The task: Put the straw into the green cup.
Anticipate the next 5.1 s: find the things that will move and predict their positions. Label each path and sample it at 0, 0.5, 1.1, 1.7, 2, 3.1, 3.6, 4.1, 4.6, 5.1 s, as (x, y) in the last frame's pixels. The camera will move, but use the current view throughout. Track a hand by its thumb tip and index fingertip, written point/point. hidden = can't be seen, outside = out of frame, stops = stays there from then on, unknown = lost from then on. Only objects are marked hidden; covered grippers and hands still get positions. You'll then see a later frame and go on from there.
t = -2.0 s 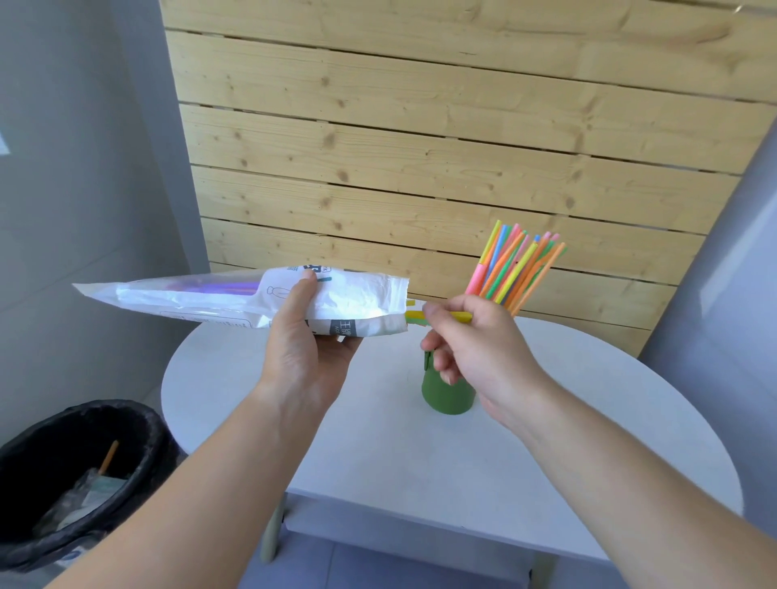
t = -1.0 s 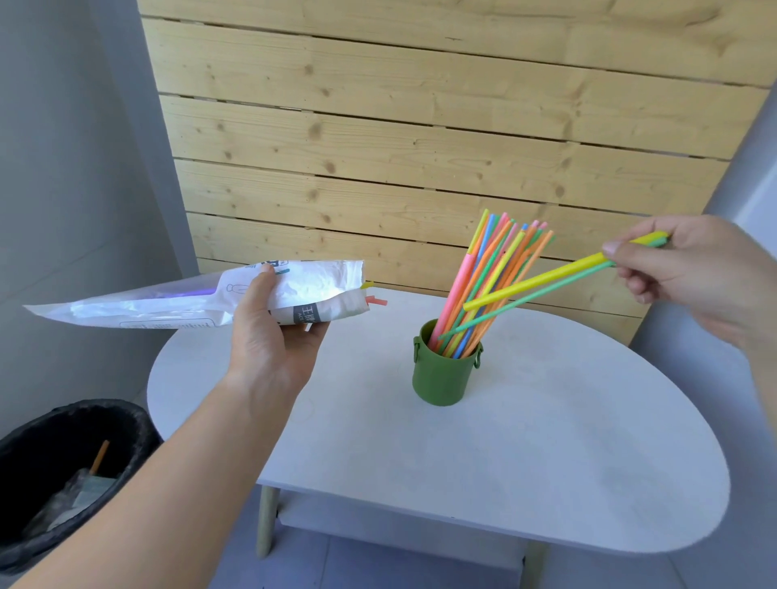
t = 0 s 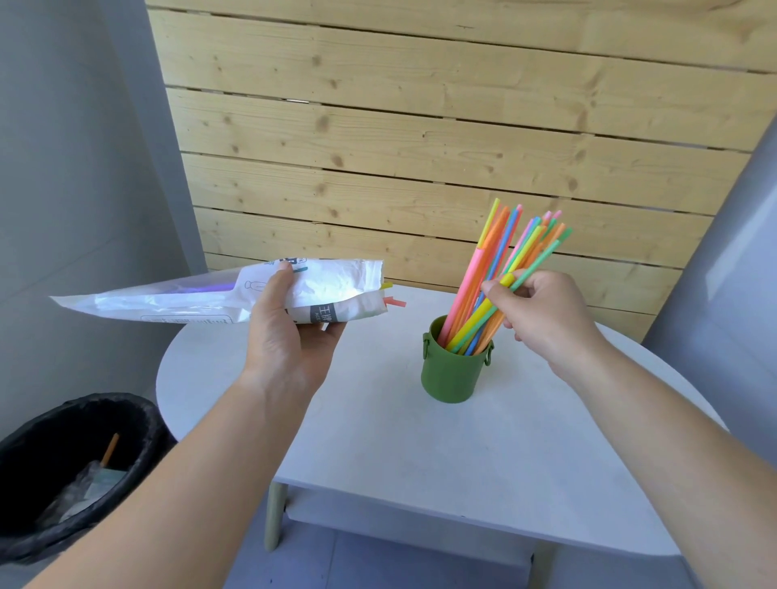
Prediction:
white plastic straw bag: (243, 293) (251, 289) (278, 289) (266, 289) (257, 288) (239, 292) (243, 292) (246, 291) (247, 292) (257, 274)
yellow and green straw pair: (500, 301) (490, 325) stops
bunch of pink and yellow straws: (392, 298) (399, 297) (414, 306) (415, 301) (414, 287) (562, 262) (561, 282) (519, 294) stops
bunch of purple, pink and green straws: hidden hidden hidden hidden hidden (392, 295) (395, 296) (397, 297) (399, 298) (409, 283)
left hand: (301, 260)/(309, 264) (305, 255)/(313, 260) (328, 258)/(341, 266) (323, 257)/(330, 262) (310, 256)/(322, 259) (293, 257)/(304, 262) (298, 258)/(306, 262) (300, 257)/(307, 263) (301, 259)/(310, 264) (305, 241)/(316, 243)
right hand: (485, 279)/(489, 294) (561, 190)/(566, 189) (415, 286)/(416, 304) (432, 286)/(432, 295) (455, 272)/(451, 276) (629, 215)/(619, 226) (615, 239)/(609, 246) (557, 233)/(550, 264) (587, 198)/(551, 246) (480, 213)/(495, 266)

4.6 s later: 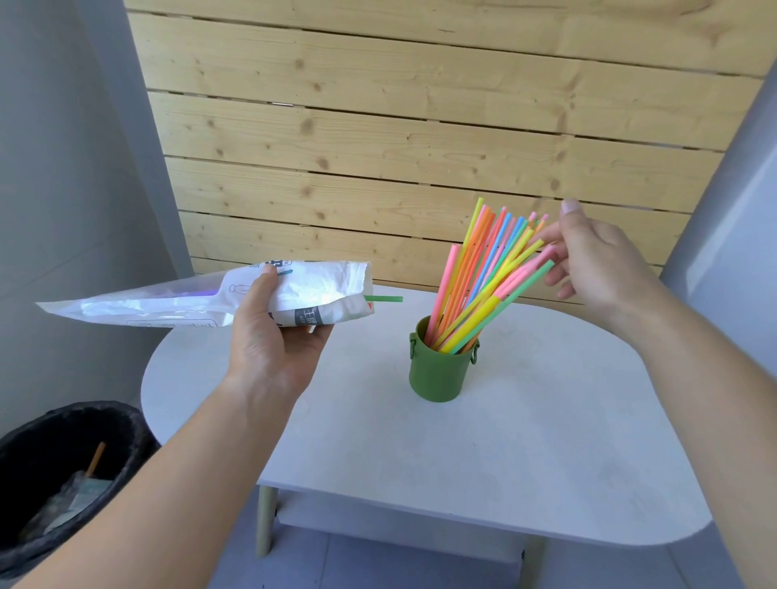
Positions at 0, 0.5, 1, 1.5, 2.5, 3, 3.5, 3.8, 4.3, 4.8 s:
white plastic straw bag: (231, 295) (240, 277) (223, 220) (246, 284) (235, 287) (209, 291) (211, 291) (216, 292) stops
bunch of purple, pink and green straws: (384, 299) (393, 284) (396, 293) (399, 303) (392, 286) (469, 229) (518, 238) (506, 275) (520, 266) (474, 285)
left hand: (285, 261)/(295, 266) (288, 244)/(300, 246) (333, 239)/(344, 238) (304, 251)/(311, 254) (290, 252)/(303, 255) (260, 252)/(274, 253) (264, 255)/(276, 258) (269, 256)/(281, 258) (273, 257)/(284, 259) (275, 258)/(285, 262)
right hand: (564, 198)/(531, 245) (457, 213)/(474, 265) (422, 292)/(407, 322) (423, 283)/(420, 302) (430, 264)/(429, 285) (573, 175)/(573, 194) (603, 167)/(592, 189) (560, 208)/(571, 229) (580, 192)/(581, 196) (495, 232)/(507, 243)

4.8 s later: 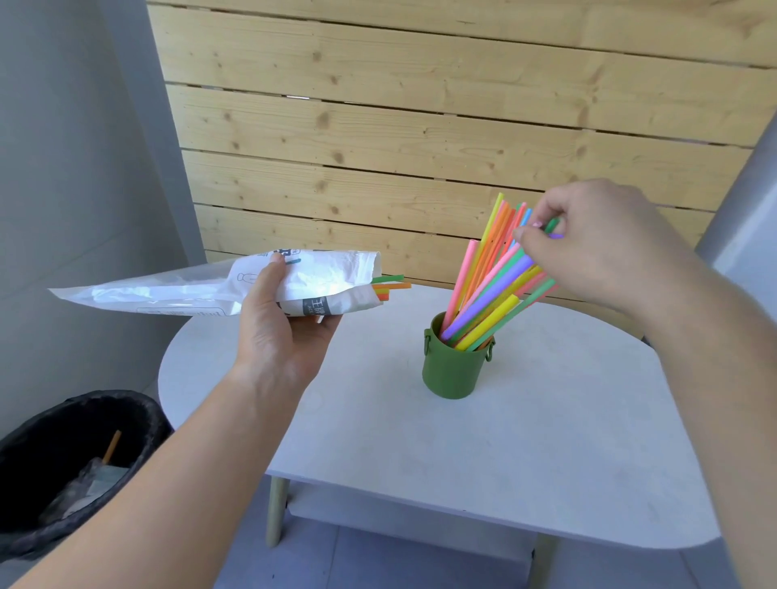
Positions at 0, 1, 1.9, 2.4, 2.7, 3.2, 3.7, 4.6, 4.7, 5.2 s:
white plastic straw bag: (240, 284) (243, 284) (244, 284) (242, 270) (235, 255) (237, 258) (253, 272) (232, 280) (227, 281) (205, 285)
bunch of purple, pink and green straws: (498, 281) (472, 298) (475, 323) stops
bunch of green, orange and yellow straws: (388, 284) (391, 285) (393, 285) (397, 270) (407, 274) (407, 285) (412, 281) (413, 253) (422, 247) (533, 215)
bunch of purple, pink and red straws: hidden hidden hidden hidden hidden hidden hidden (399, 281) (392, 278) (364, 272)
left hand: (293, 252)/(302, 255) (295, 251)/(304, 254) (296, 252)/(305, 256) (294, 237)/(305, 237) (297, 225)/(313, 225) (299, 228)/(314, 229) (308, 239)/(321, 245) (284, 242)/(298, 243) (277, 243)/(294, 242) (258, 243)/(274, 245)
right hand: (517, 227)/(529, 239) (465, 273)/(492, 219) (468, 266)/(497, 284) (484, 220)/(494, 274) (426, 258)/(430, 272) (427, 278)/(423, 288) (433, 272)/(431, 274) (469, 238)/(467, 242) (485, 225)/(484, 230) (640, 170)/(639, 167)

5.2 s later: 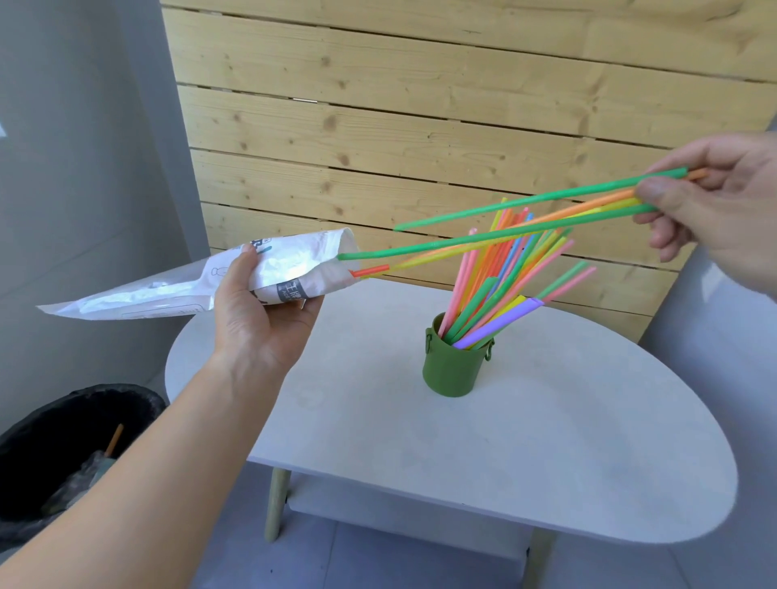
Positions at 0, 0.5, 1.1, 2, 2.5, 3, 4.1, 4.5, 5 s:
white plastic straw bag: (216, 281) (217, 281) (221, 280) (226, 280) (229, 281) (234, 281) (242, 281) stops
bunch of green, orange and yellow straws: (534, 219) (599, 169) (551, 256) (574, 237) (575, 262) (559, 278) (546, 272) (541, 275) (523, 286)
bunch of purple, pink and red straws: (369, 271) (368, 272) (373, 276) (377, 280) (379, 281) (383, 285) (394, 291) stops
left hand: (268, 241)/(283, 243) (268, 242)/(282, 245) (272, 243)/(284, 246) (277, 245)/(291, 249) (280, 246)/(293, 249) (283, 248)/(295, 250) (294, 248)/(308, 250) stops
right hand: (636, 178)/(634, 176) outside/(773, 125) (638, 217)/(631, 214) (667, 189)/(651, 173) (623, 236)/(620, 215) (613, 251)/(612, 244) (623, 232)/(620, 236) (620, 233)/(616, 236) (571, 246)/(575, 244)

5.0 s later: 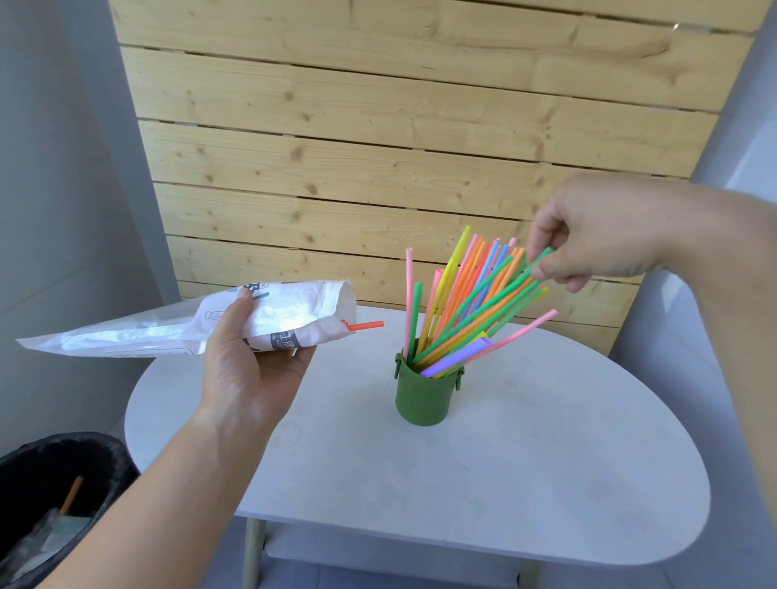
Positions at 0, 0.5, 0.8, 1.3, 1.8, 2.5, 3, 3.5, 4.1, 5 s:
white plastic straw bag: (208, 322) (214, 323) (218, 322) (200, 306) (191, 263) (208, 317) (206, 321) (203, 326) (210, 328) (218, 326)
bunch of green, orange and yellow straws: (488, 313) (482, 307) (466, 307) (445, 308) hidden hidden hidden hidden hidden hidden
bunch of purple, pink and red straws: (364, 325) (368, 328) (372, 329) (366, 317) (183, 250) (361, 324) (372, 304) (464, 252) (567, 194) (480, 279)
bunch of green straws: hidden hidden hidden hidden (108, 221) (280, 289) (357, 319) (346, 316) (348, 318) (355, 323)
left hand: (260, 287)/(272, 285) (266, 287)/(277, 291) (268, 288)/(281, 291) (254, 270)/(272, 268) (301, 266)/(320, 267) (262, 278)/(277, 279) (255, 282)/(280, 280) (247, 285)/(270, 284) (252, 285)/(267, 285) (262, 286)/(274, 285)
right hand: (530, 272)/(534, 271) (509, 256)/(509, 257) (494, 267)/(484, 275) (484, 231)/(477, 274) (400, 311)/(354, 346) (394, 298)/(388, 323) (420, 274)/(419, 289) (567, 193)/(559, 215) (717, 119)/(725, 163) (505, 214)/(521, 233)

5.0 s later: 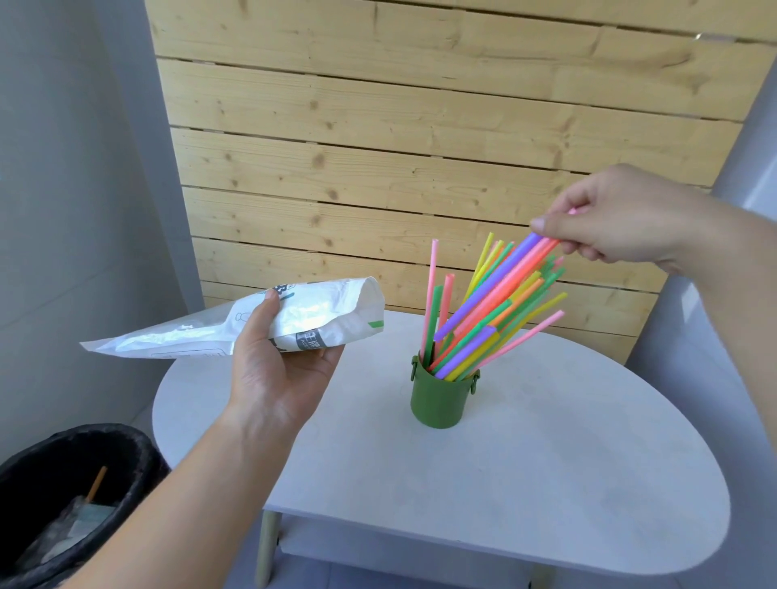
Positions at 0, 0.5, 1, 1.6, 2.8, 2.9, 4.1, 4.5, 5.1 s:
white plastic straw bag: (245, 324) (244, 322) (248, 321) (253, 321) (313, 216) (319, 217) (209, 296) (211, 295) (231, 303)
bunch of purple, pink and red straws: (500, 284) (475, 303) stops
bunch of green straws: (375, 324) (376, 325) (378, 326) (383, 329) (337, 254) (333, 261) (388, 286) (444, 254) (598, 244)
left hand: (287, 287)/(299, 286) (288, 286)/(298, 284) (291, 285)/(301, 285) (298, 286)/(308, 287) (388, 338)/(394, 294) (392, 339)/(397, 294) (231, 265)/(260, 262) (232, 266)/(261, 262) (250, 276)/(273, 274)
right hand: (525, 221)/(540, 240) (484, 251)/(499, 268) (481, 260)/(498, 284) (492, 220)/(499, 255) (406, 345)/(368, 323) (403, 346)/(366, 322) (426, 279)/(426, 271) (490, 235)/(495, 227) (644, 210)/(655, 207)

